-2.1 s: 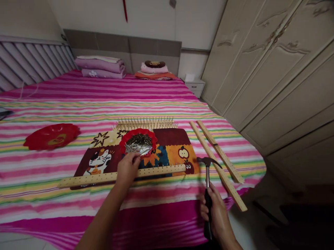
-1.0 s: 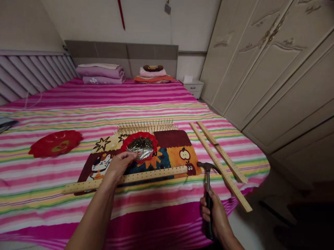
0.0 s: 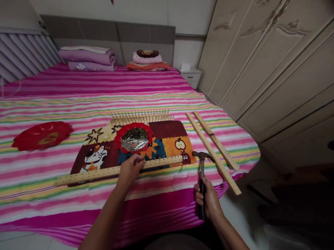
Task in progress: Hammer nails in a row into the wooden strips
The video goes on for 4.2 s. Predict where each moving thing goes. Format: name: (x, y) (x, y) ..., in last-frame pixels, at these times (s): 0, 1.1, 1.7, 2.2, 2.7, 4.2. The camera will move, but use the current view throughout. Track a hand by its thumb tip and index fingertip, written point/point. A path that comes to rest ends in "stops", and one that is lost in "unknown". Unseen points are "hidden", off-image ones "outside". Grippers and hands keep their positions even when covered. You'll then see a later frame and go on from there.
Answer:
claw hammer with black grip: (202, 178) (165, 168) (198, 178) (198, 179) (198, 179) (172, 169)
small steel nail: hidden hidden hidden hidden (133, 156) (141, 163)
left hand: (145, 160)/(143, 162) (145, 162)/(146, 164) (134, 146)/(135, 146) (135, 145)/(135, 148) (134, 155)/(132, 155) (140, 163)/(141, 164)
right hand: (201, 176)/(200, 177) (172, 180)/(166, 166) (198, 177)/(197, 173) (198, 176)/(196, 174) (198, 177)/(197, 178) (177, 183)/(173, 169)

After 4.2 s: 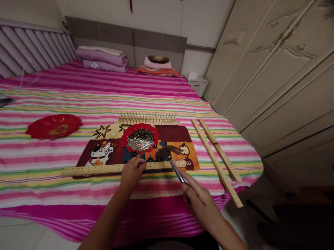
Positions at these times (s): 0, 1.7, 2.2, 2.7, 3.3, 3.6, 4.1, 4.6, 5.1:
claw hammer with black grip: (177, 172) (200, 184) (200, 185) (201, 184) (188, 176) (159, 172) (187, 171) (201, 182) (201, 181)
small steel nail: hidden hidden (133, 158) (140, 161) (141, 163) (141, 163) (141, 164) hidden hidden
right hand: (183, 186)/(178, 172) (200, 182)/(198, 180) (200, 183)/(199, 182) (200, 183)/(199, 183) (189, 186)/(186, 174) (166, 183)/(159, 170) (188, 179)/(185, 169) (200, 180)/(199, 178) (201, 180)/(200, 181)

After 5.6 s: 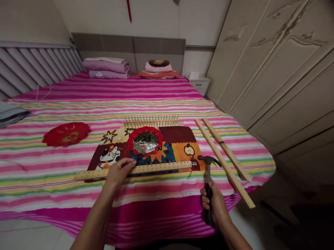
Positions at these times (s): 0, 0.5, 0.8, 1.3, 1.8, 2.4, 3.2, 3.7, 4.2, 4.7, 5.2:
claw hammer with black grip: (208, 183) (208, 182) (209, 183) (181, 174) (158, 173) (210, 183) stops
small steel nail: (135, 162) (142, 164) (142, 164) (143, 166) (143, 166) hidden hidden hidden hidden hidden hidden
small steel nail: hidden hidden hidden hidden hidden hidden hidden hidden (132, 146) (130, 160) (136, 165)
left hand: (137, 161)/(135, 162) (143, 163)/(141, 163) (143, 164)/(142, 164) (142, 166)/(143, 167) (142, 167)/(143, 169) (139, 166)/(141, 163) (143, 148)/(142, 149) (142, 149)/(142, 150) (135, 146)/(133, 145) (131, 158)/(129, 157) (138, 164)/(136, 163)
right hand: (207, 180)/(207, 182) (207, 180)/(207, 182) (207, 180)/(206, 180) (186, 182)/(181, 172) (165, 182)/(158, 171) (208, 181)/(207, 176) (208, 181)/(206, 178) (208, 181)/(205, 181) (208, 181)/(204, 182) (207, 181)/(203, 179) (208, 181)/(204, 179)

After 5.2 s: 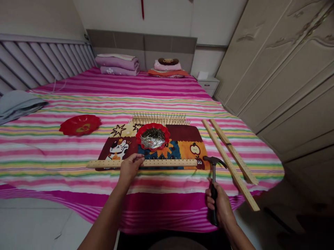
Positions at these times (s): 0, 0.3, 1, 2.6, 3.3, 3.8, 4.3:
claw hammer with black grip: (213, 183) (213, 183) (194, 173) (213, 182) stops
small steel nail: hidden hidden hidden hidden (140, 144) (140, 141) (132, 152)
right hand: (212, 180)/(208, 178) (212, 180)/(208, 178) (196, 182)/(192, 172) (212, 180)/(211, 179) (212, 180)/(211, 180) (212, 180)/(211, 181) (211, 180)/(211, 184)

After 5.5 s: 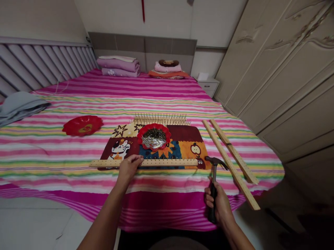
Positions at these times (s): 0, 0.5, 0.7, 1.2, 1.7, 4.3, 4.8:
claw hammer with black grip: (214, 182) (214, 182) (211, 179) (157, 168) (168, 178) (197, 196) (197, 198)
wooden strip with rows of holes: (144, 162) (144, 162) (144, 162) (144, 162) (139, 164) (171, 159) (171, 159)
small steel nail: hidden hidden hidden hidden hidden (159, 148) (170, 154)
left hand: (144, 158)/(143, 158) (143, 158)/(143, 160) (143, 160)/(144, 160) (143, 160)/(145, 161) (140, 163)/(141, 157) (161, 148)/(158, 148) (171, 154)/(170, 154)
right hand: (212, 180)/(209, 178) (213, 181)/(210, 180) (207, 182)/(206, 175) (164, 180)/(158, 165) (175, 191)/(168, 176) (202, 208)/(197, 198) (202, 208)/(196, 197)

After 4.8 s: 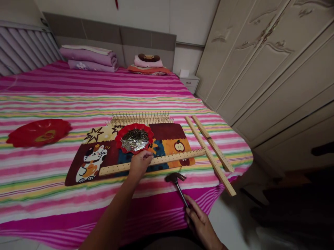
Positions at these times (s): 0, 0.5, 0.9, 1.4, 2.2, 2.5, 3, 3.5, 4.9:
claw hammer with black grip: (183, 196) (175, 179) (169, 164) (171, 170) (176, 188) (178, 194) (178, 195) (178, 195) (172, 177)
small steel nail: hidden hidden hidden hidden hidden hidden (137, 147) (142, 157) (150, 158)
left hand: (154, 156)/(153, 156) (152, 158)/(154, 159) (152, 159)/(154, 160) (152, 159)/(154, 161) (134, 147)/(136, 147) (135, 146)/(137, 147) (140, 148)/(138, 147) (143, 159)/(142, 156) (149, 158)/(150, 160)

